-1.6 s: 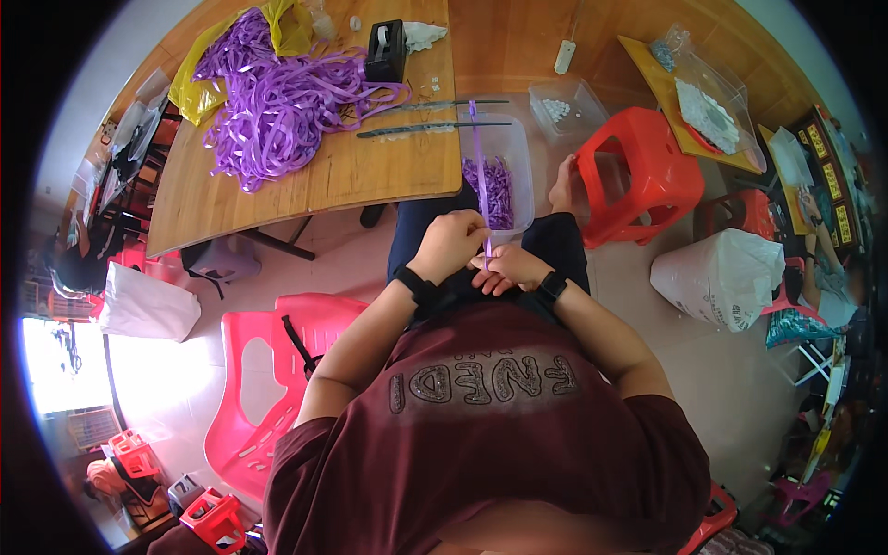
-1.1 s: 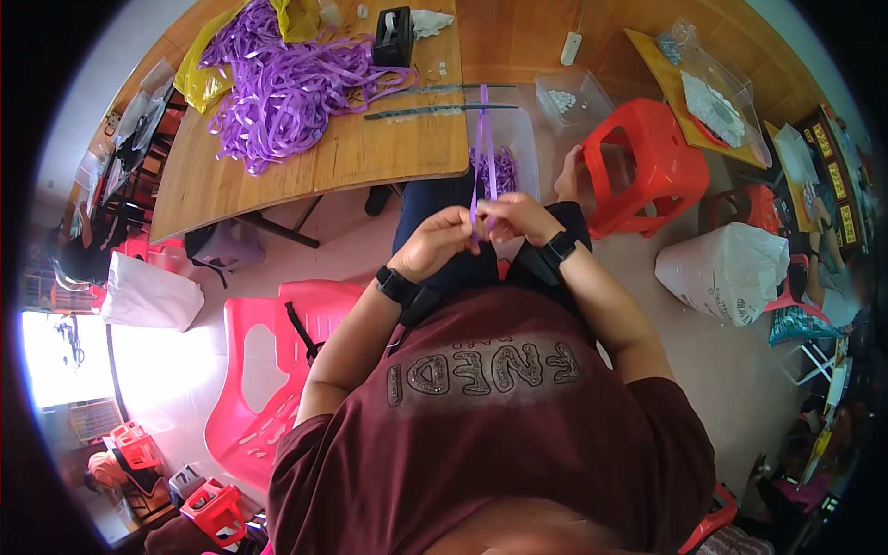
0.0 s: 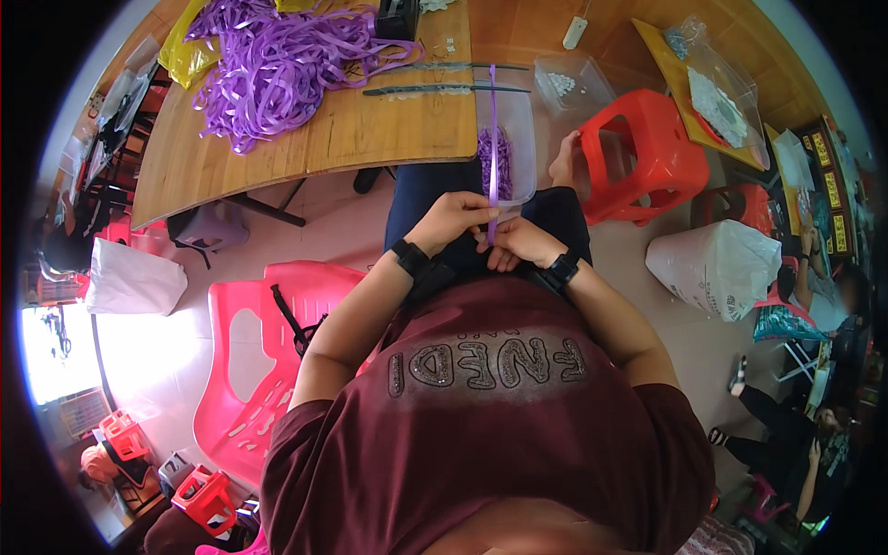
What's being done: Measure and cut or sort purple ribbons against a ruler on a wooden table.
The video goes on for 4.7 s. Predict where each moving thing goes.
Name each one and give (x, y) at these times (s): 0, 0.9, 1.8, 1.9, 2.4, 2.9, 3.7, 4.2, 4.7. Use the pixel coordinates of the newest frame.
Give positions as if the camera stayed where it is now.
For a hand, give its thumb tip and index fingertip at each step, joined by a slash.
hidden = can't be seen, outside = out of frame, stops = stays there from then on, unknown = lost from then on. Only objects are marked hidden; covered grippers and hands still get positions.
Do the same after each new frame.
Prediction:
purple satin ribbon: (494, 166) (491, 156) (492, 165) (495, 164) (496, 165) (503, 143) (492, 90) stops
left hand: (495, 214)/(497, 217) (496, 218)/(489, 221) (498, 251)/(495, 262) (500, 255)/(497, 260) (502, 250)/(498, 262) (499, 209)/(512, 222) (491, 65)/(488, 63) (490, 72)/(486, 75) (490, 72)/(484, 74)
right hand: (487, 235)/(481, 250) (487, 99)/(477, 101) (493, 119)/(485, 120) (492, 119)/(485, 127) (495, 116)/(487, 133) (512, 156)/(493, 145) (487, 84)/(491, 90) (488, 112)/(483, 115) (475, 130)/(471, 138)

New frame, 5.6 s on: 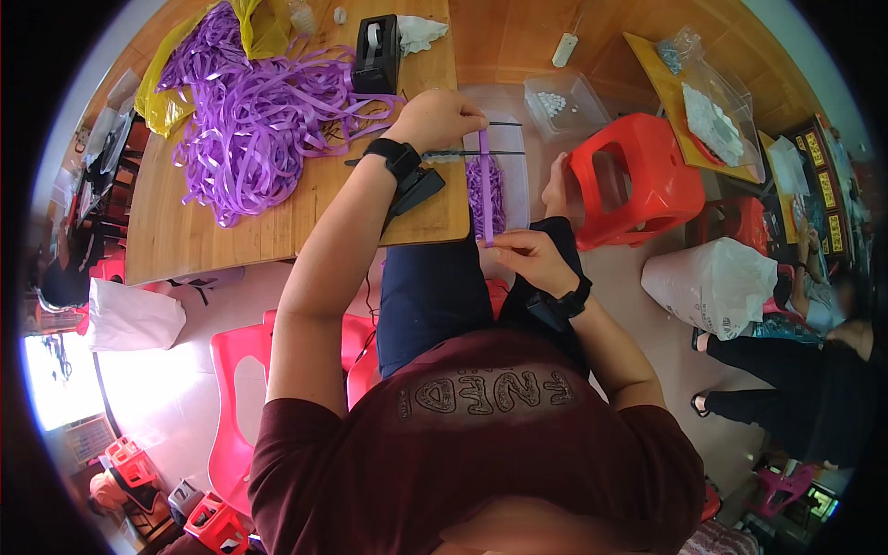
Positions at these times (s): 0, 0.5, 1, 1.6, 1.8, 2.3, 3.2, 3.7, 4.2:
purple satin ribbon: (487, 183) (490, 126) (485, 128) (486, 140) (484, 139) (483, 140) (475, 136) (482, 133) hidden
left hand: (483, 124)/(476, 123) (465, 94)/(464, 101) (467, 89)/(468, 96) (480, 121)/(476, 120) (478, 122)/(474, 119) (478, 122)/(472, 118) (484, 150)/(474, 171) (480, 168)/(478, 179) (479, 174)/(494, 164)
right hand: (492, 253)/(483, 244) (502, 120)/(492, 99) (481, 105)/(477, 94) (490, 147)/(475, 137) (489, 154)/(476, 153) (482, 156)/(472, 166) (463, 97)/(451, 112) (371, 47)/(378, 51) (372, 81)/(378, 89)

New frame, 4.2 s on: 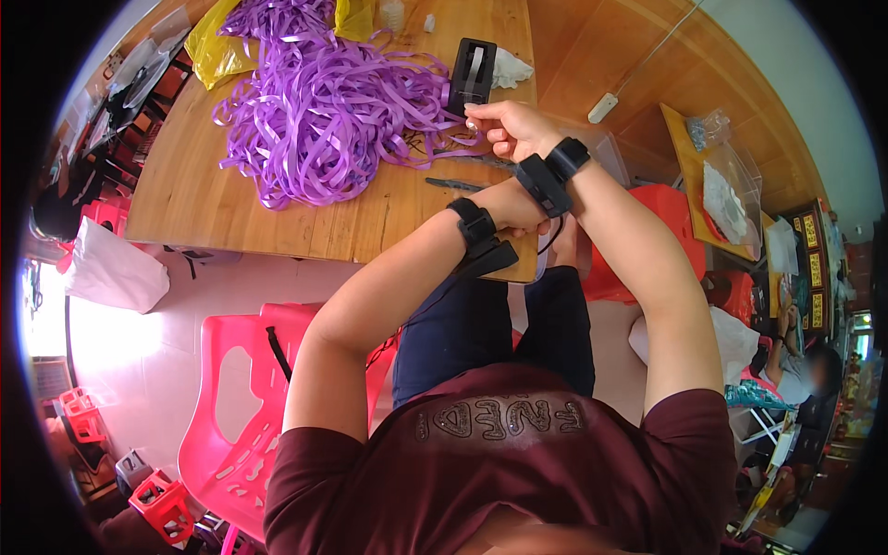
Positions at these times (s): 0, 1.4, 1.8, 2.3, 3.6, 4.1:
left hand: (546, 224)/(559, 217) (554, 210)/(545, 220) (557, 208)/(547, 218) (552, 207)/(548, 219) (548, 207)/(543, 219) (548, 205)/(535, 220)
right hand: (465, 105)/(468, 114) (569, 182)/(573, 178) (556, 193)/(543, 192) (584, 183)/(571, 171) (582, 171)/(549, 188) (567, 180)/(555, 191)

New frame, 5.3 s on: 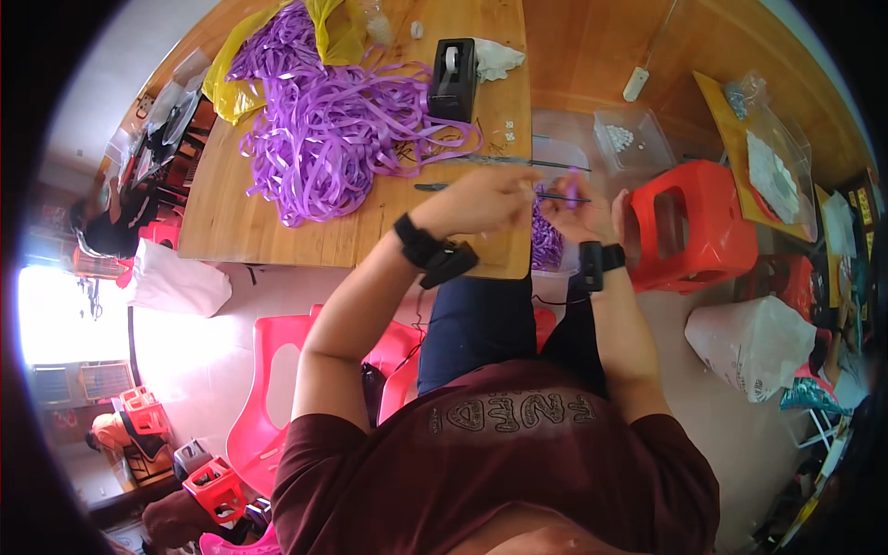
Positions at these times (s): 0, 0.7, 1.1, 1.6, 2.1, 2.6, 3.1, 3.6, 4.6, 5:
purple satin ribbon: hidden hidden (539, 169) (530, 185) (553, 203) (569, 203) (583, 210) (627, 232) (599, 226) (574, 170)
left hand: (522, 199)/(530, 202) (316, 65)/(313, 64) (505, 166)/(513, 144) (412, 169)/(418, 153) (315, 52)/(332, 28) (175, 22)/(179, 5) (261, 56)/(252, 39) (589, 303)/(597, 287) (581, 213)/(585, 207) (547, 167)/(551, 156)
right hand: (582, 174)/(573, 179) (608, 189)/(610, 178) (532, 190)/(522, 159) (597, 192)/(588, 180) (617, 188)/(610, 183) (603, 196)/(598, 198) (627, 204)/(617, 191) (638, 200)/(645, 188) (609, 205)/(602, 192) (584, 157)/(572, 147)

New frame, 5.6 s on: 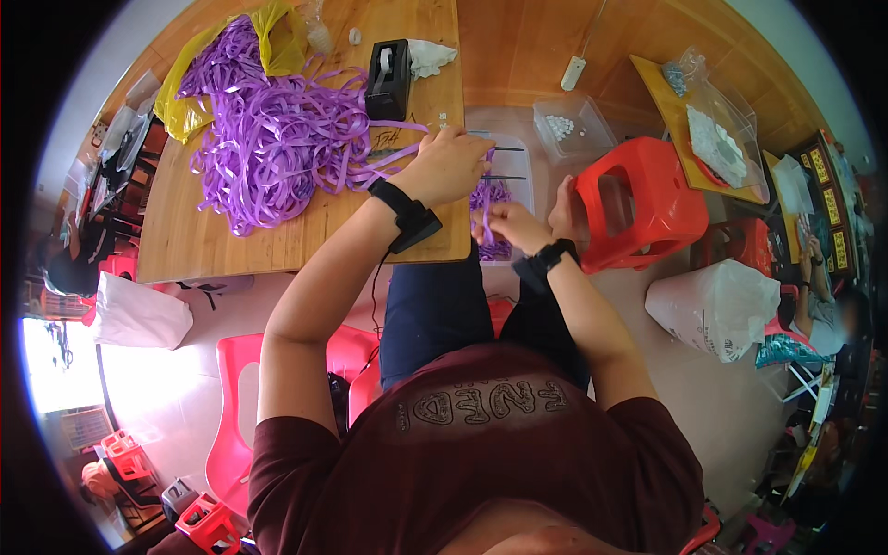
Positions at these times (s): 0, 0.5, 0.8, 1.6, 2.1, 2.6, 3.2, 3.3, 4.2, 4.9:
purple satin ribbon: (487, 197) (492, 241) (486, 230) (490, 237) (484, 241) (483, 200) (488, 233) (489, 233) (499, 255) (493, 130)
left hand: (479, 168)/(489, 146) (496, 204)/(500, 187) (490, 292)/(486, 284) (490, 302)/(491, 299) (492, 258)/(493, 259) (487, 248)/(486, 252) (493, 268)/(492, 277) (493, 269)/(495, 279) (505, 356)/(508, 351) (457, 173)/(456, 125)
right hand: (478, 218)/(472, 223) (488, 295)/(487, 301) (485, 307)/(486, 312) (487, 320)/(481, 326) (484, 322)/(483, 329) (483, 215)/(480, 215) (485, 187)/(478, 186) (484, 185)/(477, 188) (488, 183)/(482, 192) (502, 105)/(487, 95)

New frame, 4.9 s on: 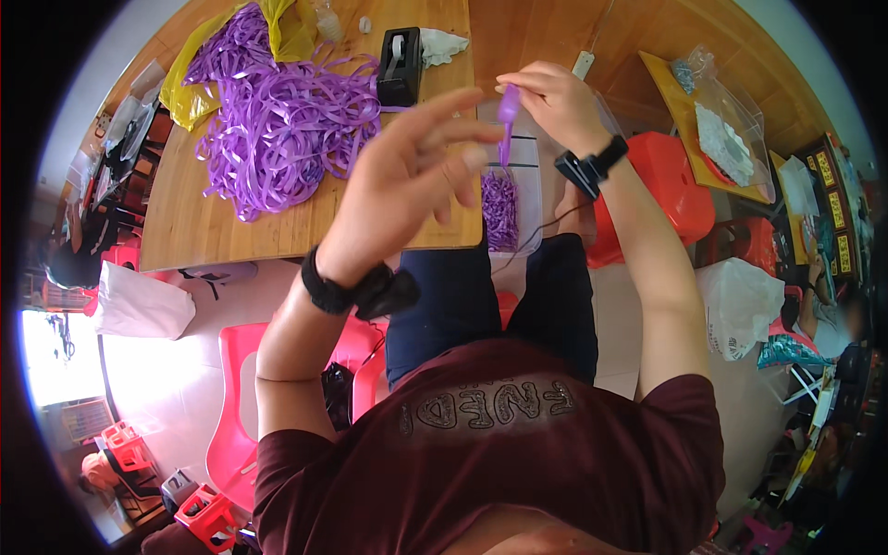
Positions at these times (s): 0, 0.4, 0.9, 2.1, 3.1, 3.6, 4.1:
purple satin ribbon: (508, 118) (498, 146) (501, 160) (506, 195) (501, 140) (501, 155) (502, 155)
left hand: (478, 154)/(476, 109) (484, 119)/(482, 121) (497, 139)/(488, 140) (496, 136)/(486, 138) (488, 108)/(485, 116) (496, 138)/(492, 137) (496, 137)/(491, 136)
right hand: (518, 93)/(502, 83) (494, 118)/(495, 117) (504, 173)/(501, 187) (506, 266)/(498, 249) (495, 120)/(488, 112) (513, 146)/(500, 135) (503, 171)/(496, 172)

